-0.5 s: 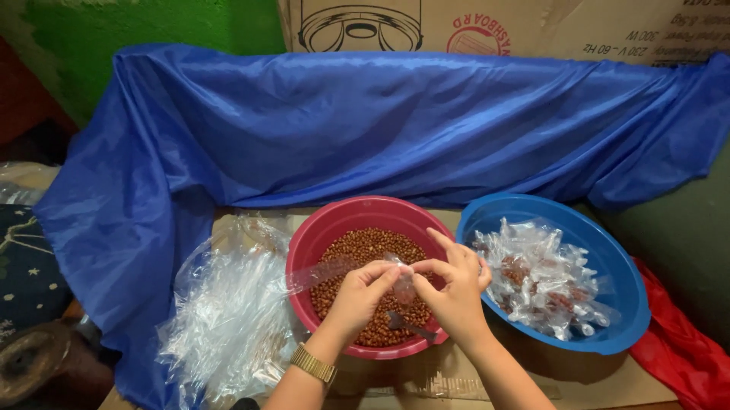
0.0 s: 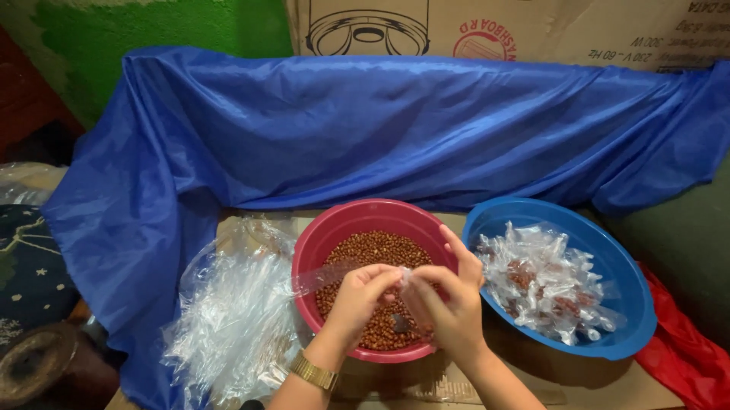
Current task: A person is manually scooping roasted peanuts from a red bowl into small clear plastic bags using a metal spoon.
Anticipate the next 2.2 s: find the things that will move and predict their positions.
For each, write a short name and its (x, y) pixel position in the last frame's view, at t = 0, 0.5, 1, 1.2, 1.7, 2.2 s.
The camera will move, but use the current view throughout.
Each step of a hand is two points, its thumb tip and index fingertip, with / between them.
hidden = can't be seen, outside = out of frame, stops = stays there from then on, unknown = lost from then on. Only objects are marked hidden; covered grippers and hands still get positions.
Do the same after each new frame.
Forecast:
small clear bag filled with peanuts: (409, 293) (407, 291) (512, 232) hidden hidden hidden
empty narrow clear plastic bag: (324, 277) (324, 277) (324, 277) (324, 277) (380, 283) (418, 276)
left hand: (400, 275)/(410, 275) (426, 289)/(420, 299) (319, 253)/(300, 238) (306, 285)/(273, 261) (363, 289)/(369, 259) (382, 324)/(397, 299)
right hand: (415, 281)/(411, 279) (417, 274)/(414, 274) (546, 222)/(550, 220) (543, 240)/(550, 230) (424, 272)/(420, 288) (441, 261)/(443, 256)

